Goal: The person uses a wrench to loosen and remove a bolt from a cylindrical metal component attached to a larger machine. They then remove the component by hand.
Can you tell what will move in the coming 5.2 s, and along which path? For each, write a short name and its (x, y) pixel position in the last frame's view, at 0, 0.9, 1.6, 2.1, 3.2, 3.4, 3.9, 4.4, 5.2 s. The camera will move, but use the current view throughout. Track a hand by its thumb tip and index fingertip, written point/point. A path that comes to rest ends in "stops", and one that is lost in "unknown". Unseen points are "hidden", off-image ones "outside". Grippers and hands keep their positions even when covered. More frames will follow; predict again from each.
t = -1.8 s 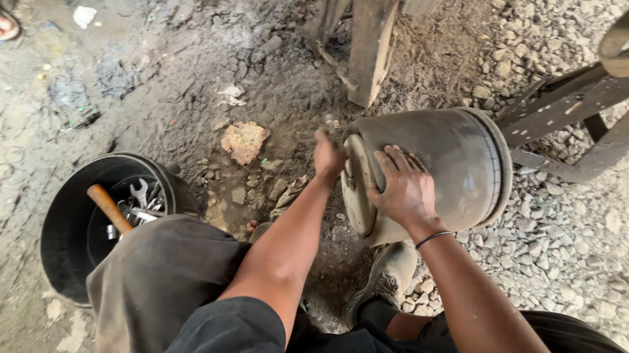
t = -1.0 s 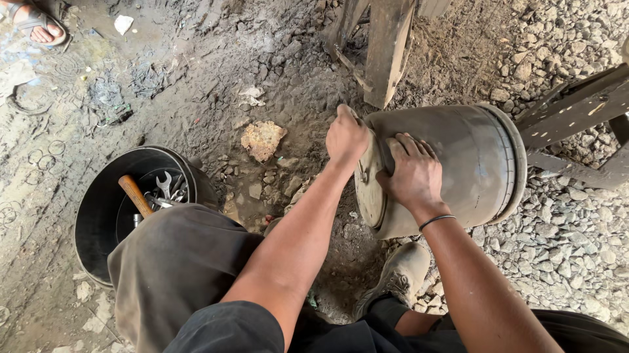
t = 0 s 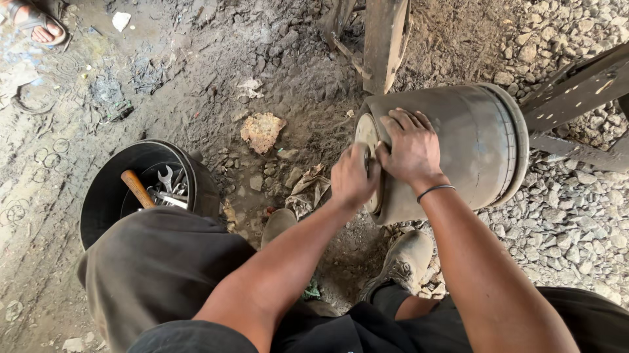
metal wrench: (368, 163) (356, 190) (352, 119) (351, 131) (345, 127) (343, 119) (347, 122) (350, 128) (348, 143)
left hand: (373, 159)/(365, 153) (377, 207)/(376, 203) (352, 101)/(344, 101) (357, 128)/(351, 120) (351, 110)/(343, 115) (348, 100)/(347, 107) (352, 103)/(351, 114) (356, 123)/(349, 121) (349, 135)/(350, 137)

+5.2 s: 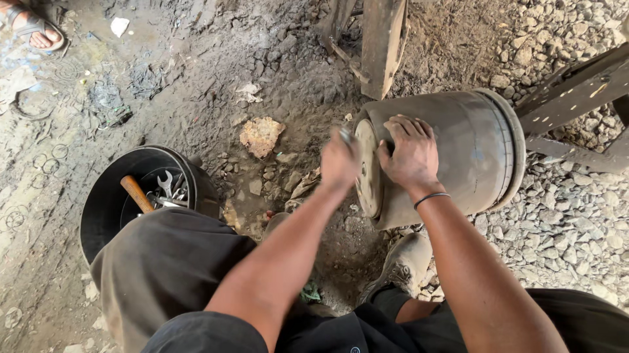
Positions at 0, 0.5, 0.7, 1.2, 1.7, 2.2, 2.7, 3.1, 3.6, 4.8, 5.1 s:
metal wrench: (349, 145) (353, 123) (356, 124) (352, 129) (368, 163) (349, 117) (353, 129) (354, 123) (349, 129) (352, 137) (354, 135)
left hand: (349, 138)/(351, 139) (354, 115)/(347, 118) (359, 118)/(353, 121) (357, 142)/(357, 140) (371, 167)/(364, 168) (357, 117)/(353, 117) (355, 132)/(354, 134) (356, 126)/(355, 125) (354, 136)/(357, 137) (361, 161)/(362, 153) (366, 159)/(361, 155)

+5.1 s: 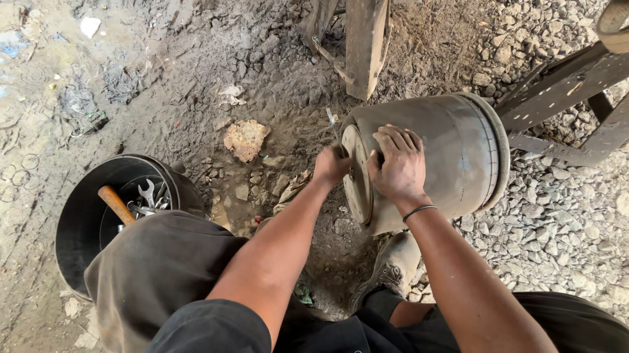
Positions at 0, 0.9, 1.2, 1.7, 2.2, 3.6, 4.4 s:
metal wrench: (339, 139) (329, 137) (331, 129) (339, 130) (340, 132) (324, 136) (338, 143)
left hand: (353, 162)/(347, 158) (337, 134)/(336, 138) (342, 134)/(339, 138) (344, 140)/(347, 144) (345, 142)/(344, 143) (334, 134)/(336, 144) (345, 158)/(349, 164)

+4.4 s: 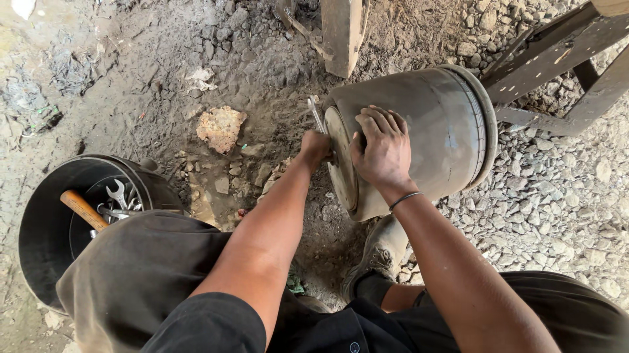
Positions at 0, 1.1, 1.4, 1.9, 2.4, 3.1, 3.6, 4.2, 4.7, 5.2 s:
metal wrench: (319, 124) (317, 121) (316, 120) (328, 125) (343, 190) (310, 115) (324, 109) (344, 175) (311, 114) (319, 109)
left hand: (328, 139)/(332, 145) (327, 133)/(324, 137) (327, 135)/(329, 140) (342, 141)/(339, 134) (344, 206)/(346, 198) (316, 114)/(318, 115) (327, 119)/(329, 123) (345, 185)/(342, 164) (320, 112)/(317, 118) (330, 121)/(328, 125)

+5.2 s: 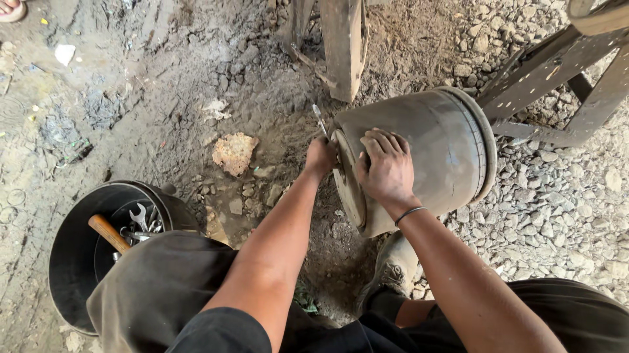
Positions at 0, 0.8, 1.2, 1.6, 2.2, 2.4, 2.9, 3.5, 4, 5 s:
metal wrench: (324, 131) (323, 146) (333, 162) (319, 168) (310, 141) (317, 134) (326, 143) (325, 131) (346, 177) (323, 130)
left hand: (335, 141)/(334, 145) (334, 152)/(336, 158) (343, 176)/(342, 173) (325, 162)/(330, 171) (314, 130)/(325, 146) (320, 123)/(327, 145) (329, 141)/(337, 153) (329, 132)/(338, 141) (350, 177)/(346, 176) (331, 127)/(336, 137)

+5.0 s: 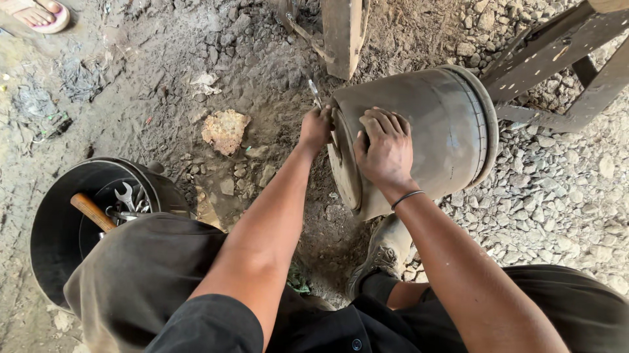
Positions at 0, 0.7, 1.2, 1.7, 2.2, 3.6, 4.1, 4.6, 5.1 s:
metal wrench: (320, 109) (341, 158) (310, 118) (325, 113) (333, 122) (325, 113) (336, 136) (308, 122) (326, 115)
left hand: (329, 106)/(334, 116) (345, 162)/(340, 156) (318, 116)/(322, 124) (330, 110)/(329, 116) (337, 124)/(336, 133) (331, 112)/(332, 110) (342, 136)/(338, 139) (311, 121)/(316, 122) (329, 111)/(331, 110)

